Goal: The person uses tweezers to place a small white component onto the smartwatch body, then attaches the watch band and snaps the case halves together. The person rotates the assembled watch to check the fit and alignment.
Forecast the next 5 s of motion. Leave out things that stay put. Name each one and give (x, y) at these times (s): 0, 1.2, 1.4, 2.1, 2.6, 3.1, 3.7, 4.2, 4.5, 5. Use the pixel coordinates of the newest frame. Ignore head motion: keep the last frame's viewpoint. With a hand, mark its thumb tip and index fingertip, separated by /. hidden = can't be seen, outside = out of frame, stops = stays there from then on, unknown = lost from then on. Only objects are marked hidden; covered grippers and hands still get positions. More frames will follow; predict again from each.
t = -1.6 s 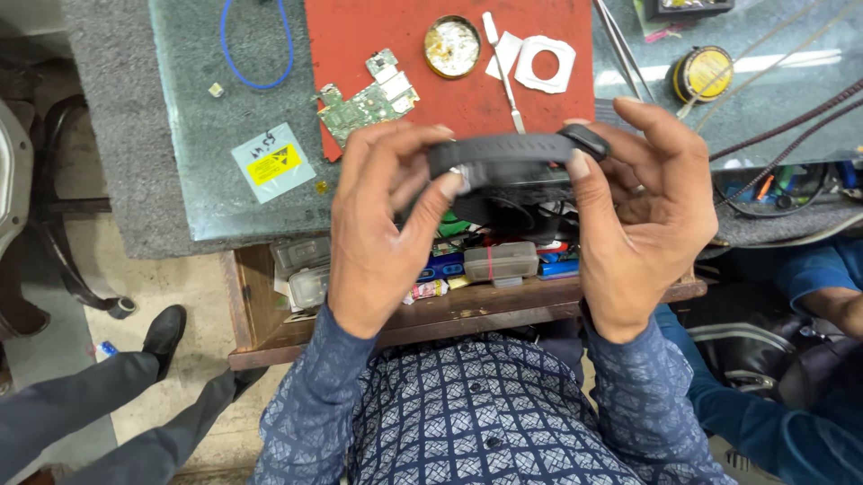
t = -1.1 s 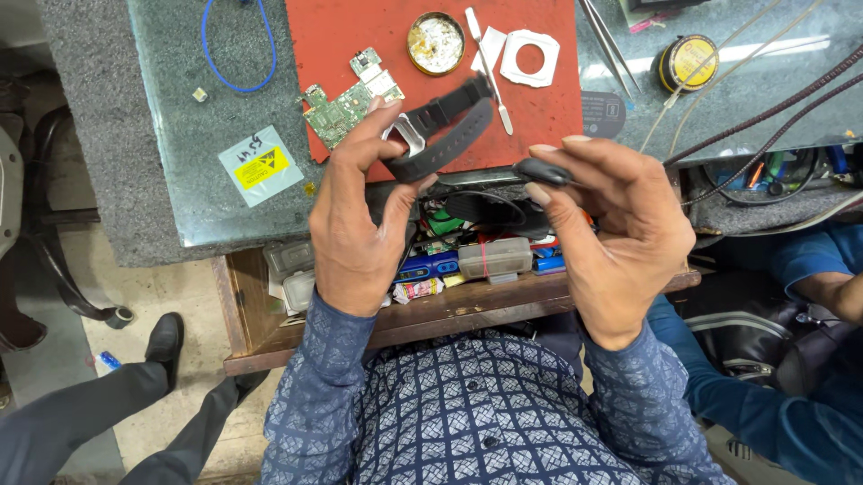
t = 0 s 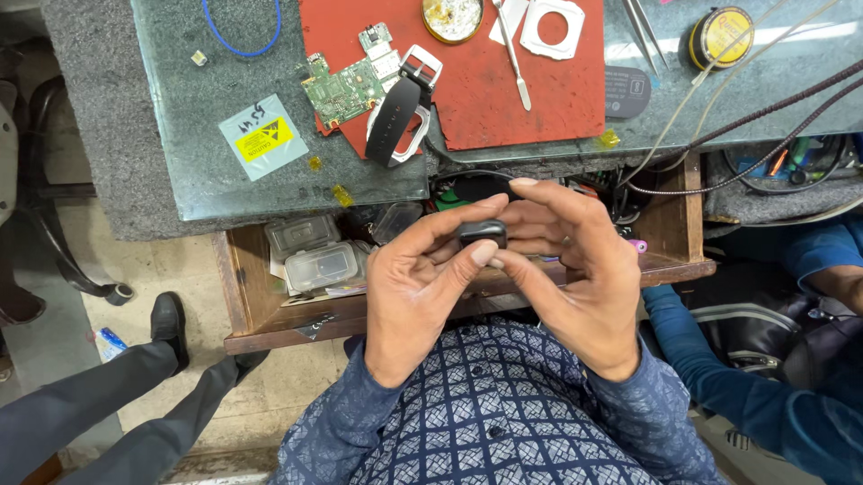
black smartwatch body: (481, 233) (485, 242) (476, 237) (470, 243) (464, 253) (465, 183) (394, 121) (389, 119) (385, 123) (374, 118)
left hand: (489, 250)/(490, 202) (485, 252)/(491, 223) (483, 247)/(486, 218) (467, 254)/(476, 240) (456, 278)/(481, 268) (406, 200)/(346, 140) (387, 174)/(359, 138) (365, 167)/(378, 164) (392, 215)/(381, 64) (397, 232)/(387, 26)
right hand: (501, 256)/(526, 183) (526, 257)/(593, 233) (532, 248)/(564, 212) (496, 278)/(499, 240) (495, 299)/(506, 246) (473, 220)/(497, 168) (412, 164)/(420, 101) (409, 159)/(409, 85) (403, 160)/(401, 87) (395, 154)/(394, 102)

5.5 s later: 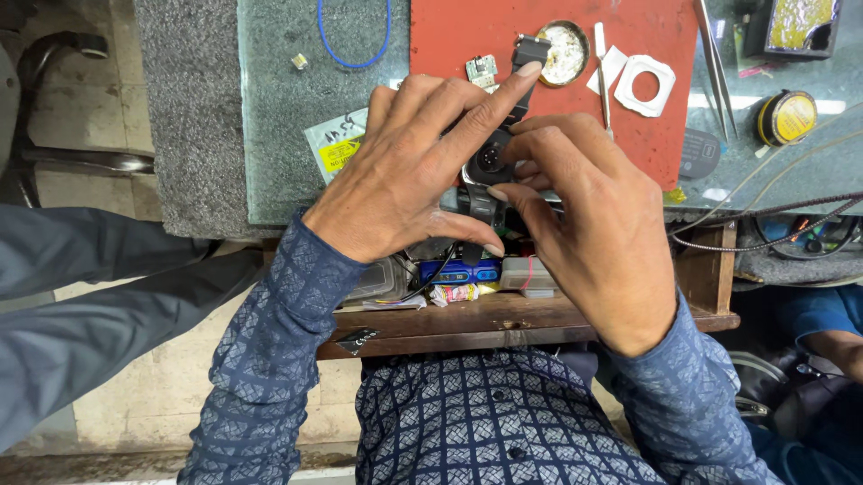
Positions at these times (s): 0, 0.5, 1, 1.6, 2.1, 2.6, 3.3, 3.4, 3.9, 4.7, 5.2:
black smartwatch body: (491, 158) (486, 159) (488, 156) (485, 159) (486, 161) (485, 161) (486, 160) (486, 160) (488, 160) (502, 163) (518, 167)
left hand: (486, 262)/(525, 74) (489, 262)/(519, 71) (491, 259)/(521, 71) (496, 257)/(514, 67) (498, 264)/(513, 66) (495, 265)/(508, 72) (497, 267)/(509, 70) (495, 267)/(508, 72) (496, 258)/(509, 60) (513, 221)/(461, 102) (538, 217)/(498, 128)
right hand: (508, 187)/(514, 153) (509, 191)/(514, 139) (516, 162)/(533, 121) (497, 161)/(525, 123) (501, 163)/(529, 119) (501, 161)/(528, 123) (499, 162)/(522, 126) (502, 163)/(524, 131) (505, 186)/(518, 142) (512, 193)/(525, 139) (527, 194)/(546, 142)

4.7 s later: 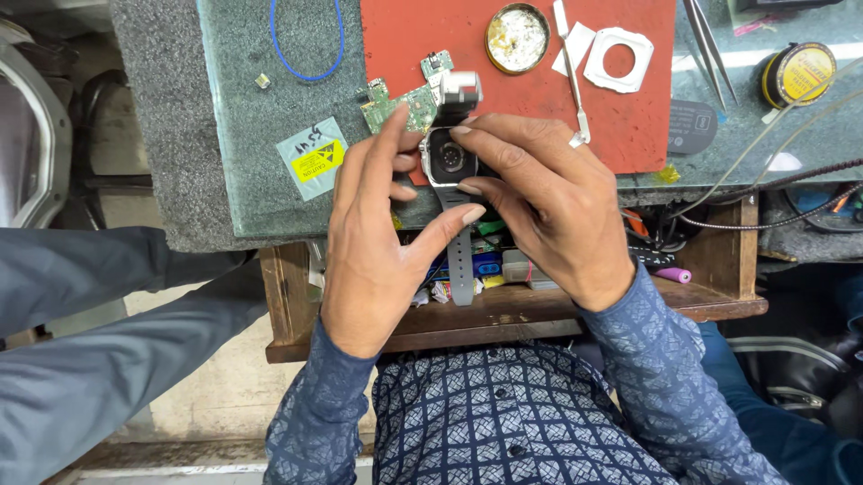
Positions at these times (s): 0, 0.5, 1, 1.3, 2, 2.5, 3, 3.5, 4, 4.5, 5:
silver watch case with black strap: (449, 159) (470, 161) (473, 162) (471, 163) (466, 165) (475, 174) (488, 190) (496, 191) (490, 188) stops
black smartwatch body: (452, 158) (471, 160) (475, 160) (474, 162) (469, 163) (478, 173) (501, 191) (509, 197) (507, 196) hidden hidden
left hand: (475, 215)/(400, 100) (498, 210)/(446, 122) (500, 209)/(452, 115) (499, 212)/(452, 116) (501, 211)/(453, 113) (470, 175)/(460, 126) (484, 220)/(478, 164) (480, 210)/(482, 170) (499, 204)/(486, 163) (481, 205)/(478, 177) (487, 195)/(485, 171)
right hand: (470, 187)/(468, 132) (487, 186)/(492, 132) (489, 186)/(496, 131) (490, 186)/(493, 135) (486, 185)/(490, 141) (502, 202)/(522, 146) (521, 224)/(523, 162) (520, 223)/(521, 163) (518, 219)/(514, 160) (509, 225)/(510, 169) (515, 220)/(520, 170)

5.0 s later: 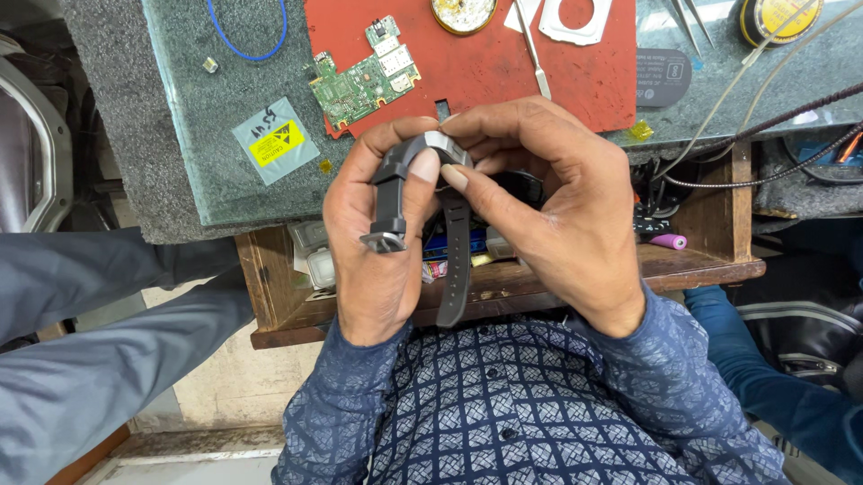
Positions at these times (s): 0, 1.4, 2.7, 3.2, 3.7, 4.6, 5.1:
silver watch case with black strap: (426, 151) (474, 151) (479, 254) (456, 120) (439, 101) (440, 106) (420, 114)
black smartwatch body: hidden (485, 154) (479, 254) (456, 121) (439, 101) (440, 106) (420, 114)
white watch back cover with round hole: (574, 13) (574, 13) (574, 13) (574, 13) (574, 13) outside (575, 100)
left hand: (426, 159)/(428, 135) (462, 197)/(449, 138) (438, 231)/(455, 201) (444, 215)/(402, 111) (413, 143)/(388, 93) (402, 141)/(382, 101) (382, 144)/(362, 103)
right hand: (455, 183)/(456, 129) (484, 177)/(496, 117) (502, 242)/(506, 264) (490, 139)/(512, 98) (505, 105)/(530, 43) outside (572, 138)/(598, 34)

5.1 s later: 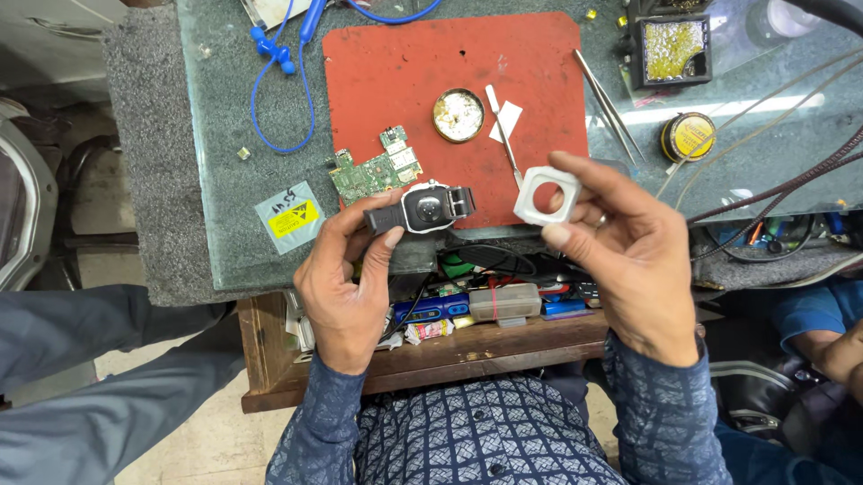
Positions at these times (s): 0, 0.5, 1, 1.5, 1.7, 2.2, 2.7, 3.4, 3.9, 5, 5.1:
silver watch case with black strap: (427, 207) (422, 206) (410, 210) (407, 204) (403, 202) (406, 202) (412, 208) (413, 215) stops
black smartwatch body: (427, 207) (422, 206) (415, 214) (413, 203) (410, 200) (411, 200) (415, 205) (417, 212) (416, 206) hidden hidden
white watch back cover with round hole: (546, 197) (497, 242) (420, 212) (424, 203) (423, 199) (426, 199) (430, 206) (429, 213) (428, 205) stops
left hand: (395, 229)/(381, 198) (393, 229)/(376, 195) (380, 222)/(369, 192) (375, 225)/(369, 190) (377, 226)/(370, 191) (382, 224)/(369, 191) (390, 227)/(376, 194) stops
right hand: (548, 231)/(563, 158) (495, 281)/(499, 210) (425, 245)/(420, 193) (437, 233)/(415, 176) (435, 224)/(413, 170) (436, 226)/(419, 170) (427, 250)/(408, 177) (441, 240)/(401, 179) (429, 241)/(405, 175) (434, 233)/(391, 184) (432, 234)/(393, 184)

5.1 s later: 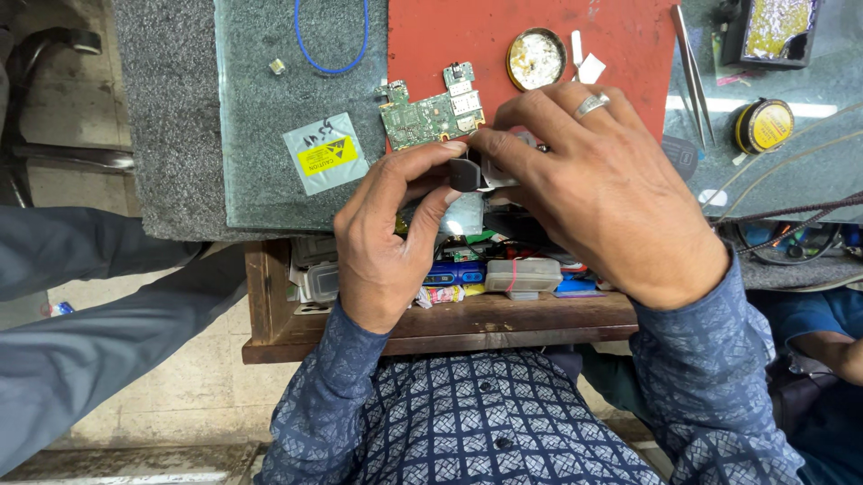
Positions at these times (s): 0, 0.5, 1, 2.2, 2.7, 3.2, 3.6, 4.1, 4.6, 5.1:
white watch back cover with round hole: (499, 162) (496, 170) (505, 144) (504, 161) (497, 163) (498, 162) (497, 163) (495, 166) stops
right hand: (504, 197)/(474, 133) (523, 188)/(478, 128) (521, 168)/(510, 126) (519, 194)/(499, 123) (497, 201)/(499, 126) (509, 202)/(508, 136) (513, 199)/(499, 131) (504, 200)/(487, 135) (496, 196)/(483, 133) (504, 204)/(486, 138)

